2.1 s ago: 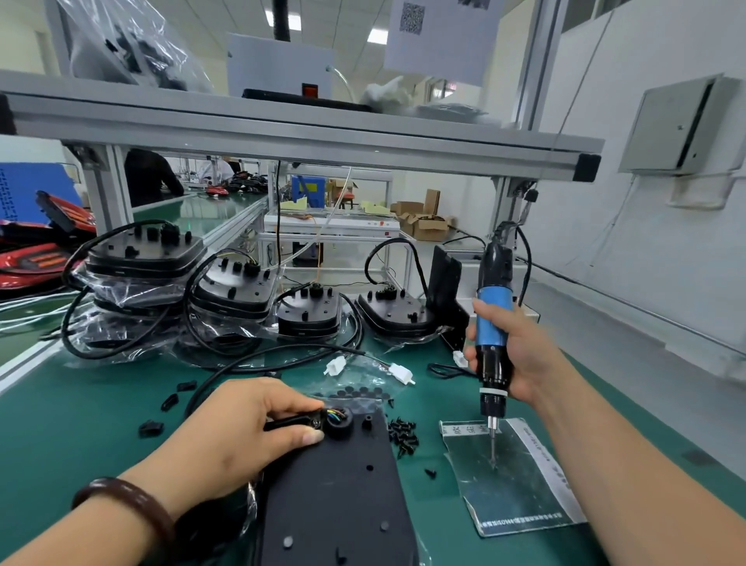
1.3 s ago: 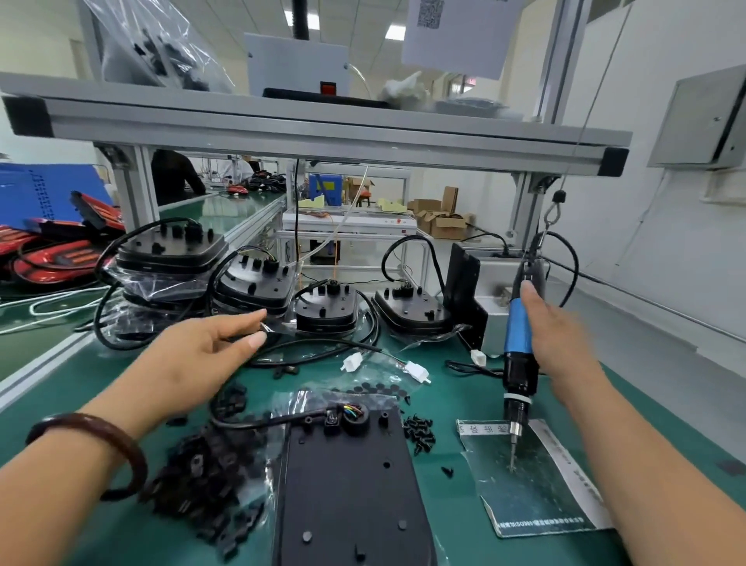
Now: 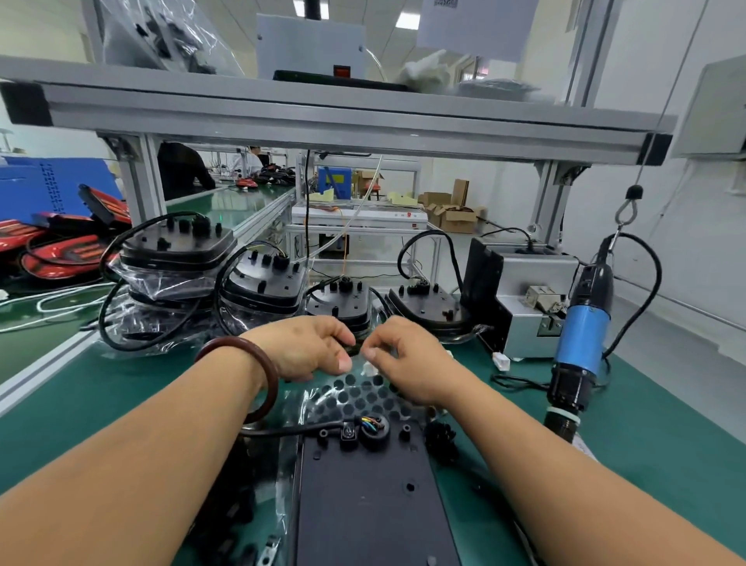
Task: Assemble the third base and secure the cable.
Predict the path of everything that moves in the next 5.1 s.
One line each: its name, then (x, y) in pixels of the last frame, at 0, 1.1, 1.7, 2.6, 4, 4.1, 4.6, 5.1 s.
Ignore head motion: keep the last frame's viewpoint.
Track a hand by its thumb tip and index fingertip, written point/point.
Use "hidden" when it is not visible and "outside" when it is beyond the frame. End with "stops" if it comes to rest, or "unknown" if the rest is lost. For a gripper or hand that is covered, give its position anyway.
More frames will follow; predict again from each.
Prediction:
clear sheet of black dot stickers: (361, 397) (340, 381) (365, 375) (352, 357) (384, 436) stops
left hand: (347, 370)/(355, 346) (356, 340)/(343, 358) (371, 356)/(364, 329) (360, 342)/(352, 341) (342, 370)/(357, 351) (346, 413)/(372, 399) (369, 475)/(379, 461) (365, 480)/(371, 468)
right hand: (364, 349)/(359, 355) (355, 356)/(340, 324) (383, 317)/(369, 307) (361, 337)/(358, 334) (390, 392)/(403, 400) (404, 445)/(419, 453) (416, 480)/(424, 486) (411, 487)/(421, 497)

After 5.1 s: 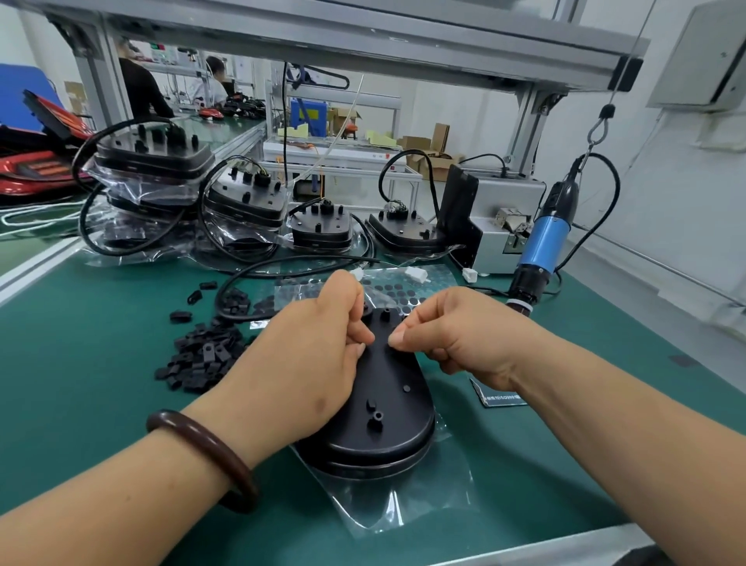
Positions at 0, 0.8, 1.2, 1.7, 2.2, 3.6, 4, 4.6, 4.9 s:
black oval base with cable: (369, 385) (369, 385) (369, 385) (369, 385) (369, 385) (369, 385) (369, 385) (353, 374) (356, 371)
left hand: (353, 339)/(360, 318) (361, 357)/(368, 354) (354, 352)/(365, 357) (347, 332)/(351, 334) (188, 242)/(189, 233) (323, 119)/(376, 48) (340, 226)/(324, 238) (306, 318)/(297, 314) (314, 330)/(295, 317)
right hand: (390, 349)/(399, 351) (390, 313)/(391, 353) (407, 302)/(418, 327) (422, 265)/(409, 276) (379, 264)/(377, 274) (364, 135)/(374, 112) (389, 159)/(387, 182) (380, 297)/(362, 297) (382, 299)/(367, 302)

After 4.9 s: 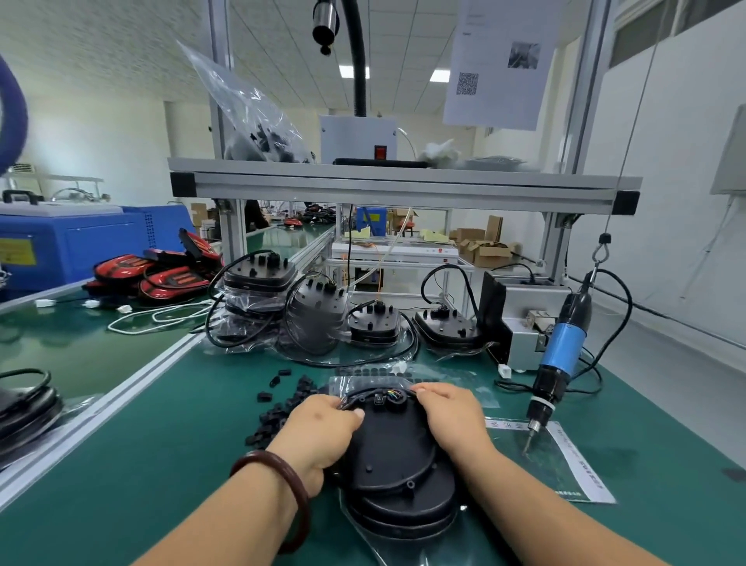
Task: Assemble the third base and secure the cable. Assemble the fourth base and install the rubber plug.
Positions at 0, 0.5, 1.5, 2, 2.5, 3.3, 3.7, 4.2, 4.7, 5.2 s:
black oval base with cable: (394, 453) (358, 406) hidden hidden hidden (169, 304) stops
black oval base with cable: (317, 305) (317, 305) (317, 305) (317, 305) (317, 305) (317, 305) (325, 300) (327, 302) (379, 310) (405, 291)
left hand: (361, 413)/(347, 402) (331, 364)/(312, 344) unknown
right hand: (417, 391)/(404, 393) (382, 346)/(369, 340) unknown

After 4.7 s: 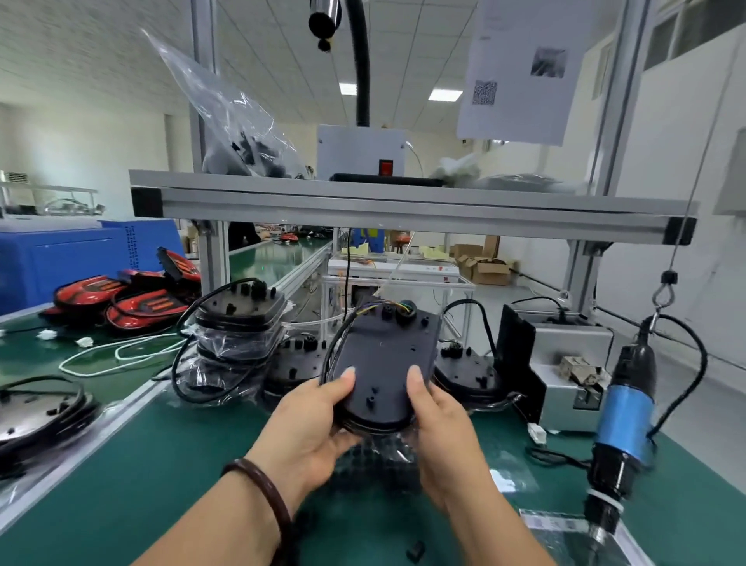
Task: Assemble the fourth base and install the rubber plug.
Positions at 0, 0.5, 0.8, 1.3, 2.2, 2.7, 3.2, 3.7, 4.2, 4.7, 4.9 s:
black oval base with cable: (386, 365) (417, 338) (420, 372) (372, 529) (384, 542) stops
left hand: (358, 376)/(367, 378) (340, 364)/(358, 357) (326, 269)/(346, 265) (344, 312)/(375, 301) (359, 263)/(363, 299) (386, 290)/(402, 253) (377, 264)/(370, 268) (388, 291)/(379, 295) (379, 304)/(377, 301) (320, 382)/(324, 391) (363, 368)/(372, 367)
right hand: (406, 368)/(386, 367) (446, 349)/(431, 350) (451, 366)/(428, 379) (399, 515)/(409, 474) (399, 318)/(431, 279) (370, 298)/(367, 310) (496, 294)/(473, 338) (543, 309)/(515, 357) (560, 297)/(529, 344) (523, 351)/(514, 371) (514, 360)/(500, 375)

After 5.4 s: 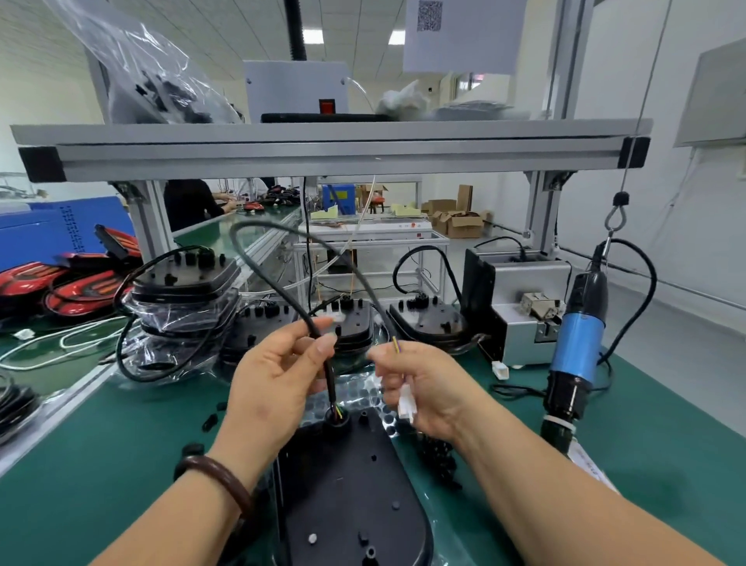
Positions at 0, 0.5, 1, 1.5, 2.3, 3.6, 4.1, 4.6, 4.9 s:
left hand: (333, 342)/(337, 320) (342, 382)/(339, 366) (341, 390)/(338, 393) (341, 393)/(341, 390) (350, 406)/(346, 398) (320, 316)/(327, 325) (334, 385)/(347, 366) (338, 429)/(346, 424) (202, 382)/(212, 377)
right hand: (365, 356)/(375, 358) (332, 426)/(343, 418) (331, 426)/(336, 414) (330, 416)/(341, 413) (348, 398)/(347, 386) (328, 419)/(354, 425) (366, 421)/(344, 408) (373, 416)/(354, 416) (358, 420)/(367, 429)

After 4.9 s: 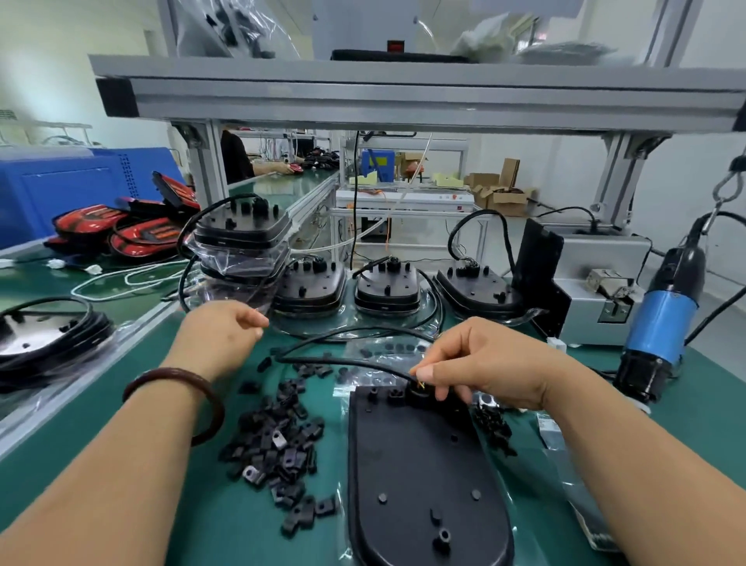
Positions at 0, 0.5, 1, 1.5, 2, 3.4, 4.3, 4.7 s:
small black cable clip: hidden hidden (377, 319) (392, 326) (401, 362) (402, 371) hidden hidden
left hand: (260, 326)/(268, 322) (277, 349)/(281, 344) (374, 315)/(383, 298) (378, 317)/(380, 307) (398, 379)/(396, 379) (395, 373)/(391, 369) (413, 401)/(404, 368) (410, 405)/(407, 387)
right hand: (416, 377)/(423, 386) (417, 379)/(427, 393) (410, 345)/(408, 351) (385, 338)/(386, 326) (399, 351)/(401, 357) (401, 363)/(410, 368) (387, 374)/(405, 385) (475, 312)/(485, 324)

